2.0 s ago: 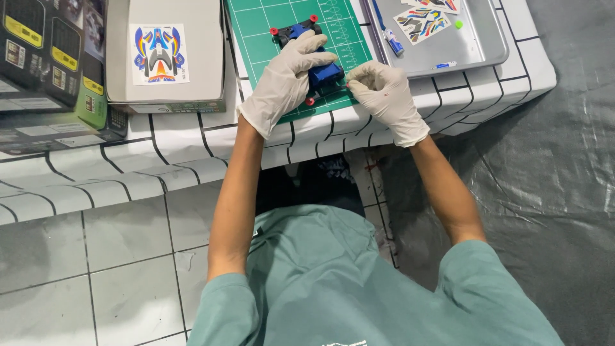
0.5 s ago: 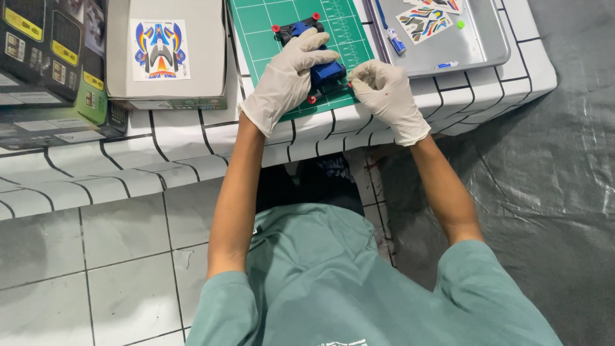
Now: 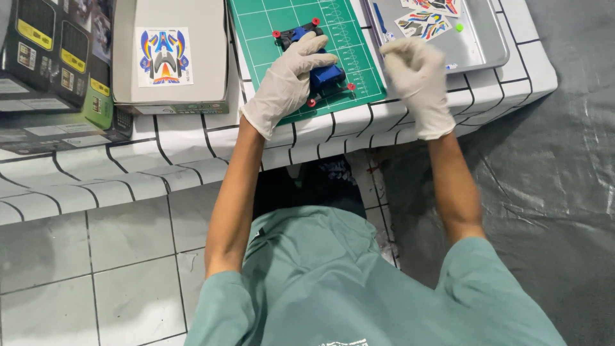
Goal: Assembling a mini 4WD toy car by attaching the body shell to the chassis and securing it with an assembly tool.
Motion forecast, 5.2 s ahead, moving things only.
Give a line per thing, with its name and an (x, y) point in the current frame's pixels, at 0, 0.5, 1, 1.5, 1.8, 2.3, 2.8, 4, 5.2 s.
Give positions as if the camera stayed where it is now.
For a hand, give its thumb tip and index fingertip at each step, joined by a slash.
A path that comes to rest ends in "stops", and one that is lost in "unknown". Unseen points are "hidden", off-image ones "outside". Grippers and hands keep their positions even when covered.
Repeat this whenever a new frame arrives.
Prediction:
blue mini 4WD toy car: (314, 61) (318, 57) (315, 67) (306, 70) stops
left hand: (316, 67)/(338, 61) (333, 46)/(303, 67) (328, 69)/(316, 56) (290, 61)/(323, 52) (287, 67)/(321, 53) (287, 67)/(321, 52) (287, 68)/(321, 53) stops
right hand: (390, 57)/(382, 50) (427, 15)/(433, 19) (405, 5)/(403, 5) (348, 75)/(345, 70) (351, 81)/(349, 75) stops

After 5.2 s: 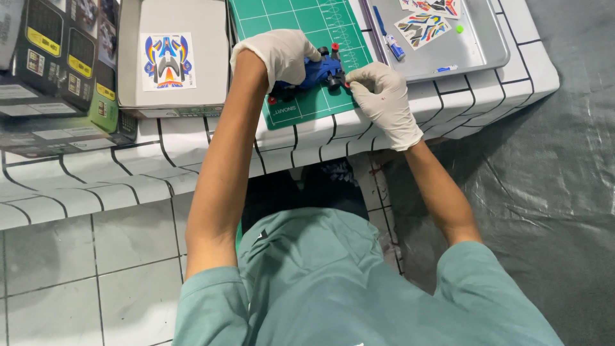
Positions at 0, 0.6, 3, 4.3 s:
left hand: (290, 73)/(322, 55) (289, 71)/(321, 54) (297, 81)/(322, 77) (296, 81)/(321, 77)

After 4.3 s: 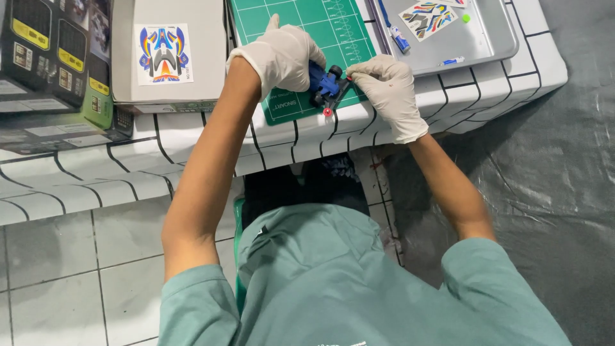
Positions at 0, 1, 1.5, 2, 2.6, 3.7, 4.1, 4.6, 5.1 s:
blue mini 4WD toy car: (313, 77) (314, 77) (313, 77) (314, 77) (313, 79) (312, 64) (312, 52) stops
blue-handled screwdriver: (384, 14) (384, 14) (384, 14) (384, 14) (384, 14) (385, 13) outside (376, 20) (363, 33)
left hand: (298, 74)/(324, 71) (300, 75)/(324, 71) (301, 77)/(324, 71) (299, 77)/(323, 70) (301, 77)/(322, 72) (301, 67)/(314, 50) (316, 61)/(315, 32) stops
right hand: (350, 74)/(349, 71) (351, 74)/(350, 73) (356, 74)/(351, 67) (353, 74)/(351, 75) (354, 75)/(350, 68) (395, 12)/(393, 23) outside/(405, 0) (375, 27)/outside (363, 43)/(372, 11)

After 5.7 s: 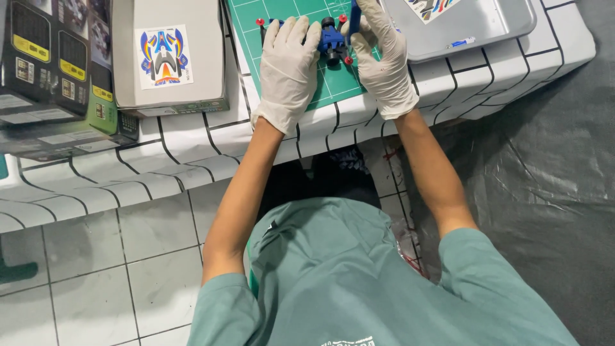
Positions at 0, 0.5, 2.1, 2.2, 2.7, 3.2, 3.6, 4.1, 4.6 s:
blue mini 4WD toy car: (307, 40) (307, 38) (303, 40) (303, 40) (303, 41) (303, 41) (304, 45) (317, 62) (316, 58)
blue-handled screwdriver: (355, 21) (352, 28) (355, 5) (355, 4) outside outside outside outside outside
left hand: (312, 50)/(316, 23) (309, 48)/(319, 25) (304, 60)/(325, 34) (303, 60)/(326, 33) (303, 60)/(327, 31) (305, 64)/(333, 33) (289, 64)/(327, 52) (305, 41)/(323, 45) (314, 46)/(295, 42)
right hand: (352, 34)/outside (340, 41)/outside outside outside outside outside outside outside outside

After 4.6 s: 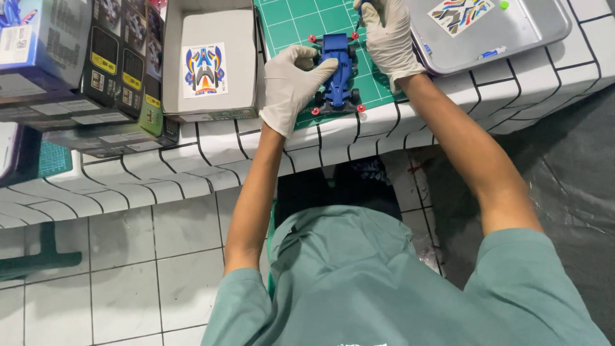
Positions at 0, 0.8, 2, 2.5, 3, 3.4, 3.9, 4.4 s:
blue-handled screwdriver: (363, 8) (359, 10) outside (311, 7) (309, 9) (308, 8) (304, 10) (301, 10)
left hand: (334, 62)/(318, 58) (337, 60)/(319, 54) (337, 59)/(316, 55) (336, 58)/(313, 73) (331, 66)/(315, 64) (329, 67)/(315, 58) (329, 68)/(315, 70) (328, 68)/(314, 64)
right hand: (366, 2)/(357, 5) (358, 4)/(353, 6) (314, 3)/outside (308, 10)/(302, 7) (309, 14)/(302, 14) (307, 14)/(301, 10) (301, 20)/(294, 5) (299, 20)/(289, 7)

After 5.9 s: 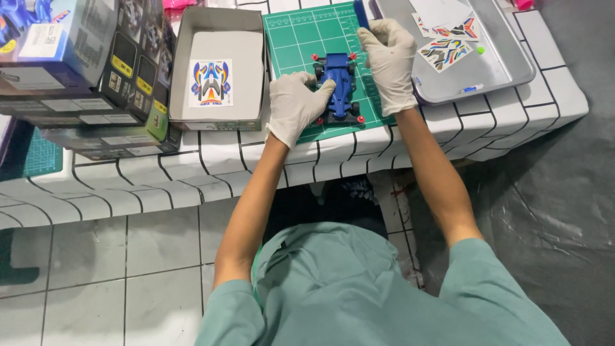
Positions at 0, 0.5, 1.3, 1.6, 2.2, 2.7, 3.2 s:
blue mini 4WD toy car: (337, 86) (341, 73) stops
blue-handled screwdriver: (362, 19) (371, 50) (390, 42) (436, 44) (426, 57) (425, 57) hidden
left hand: (334, 80)/(316, 79) (336, 68)/(313, 89) (326, 64)/(309, 91) (326, 64)/(310, 91) (325, 68)/(309, 96) (318, 70)/(306, 97) (328, 65)/(310, 98)
right hand: (361, 29)/(364, 31) (371, 75)/(385, 47) (391, 59)/(403, 44) (442, 62)/(444, 52) (441, 74)/(436, 73) (441, 64)/(440, 71) (433, 41)/(428, 44)

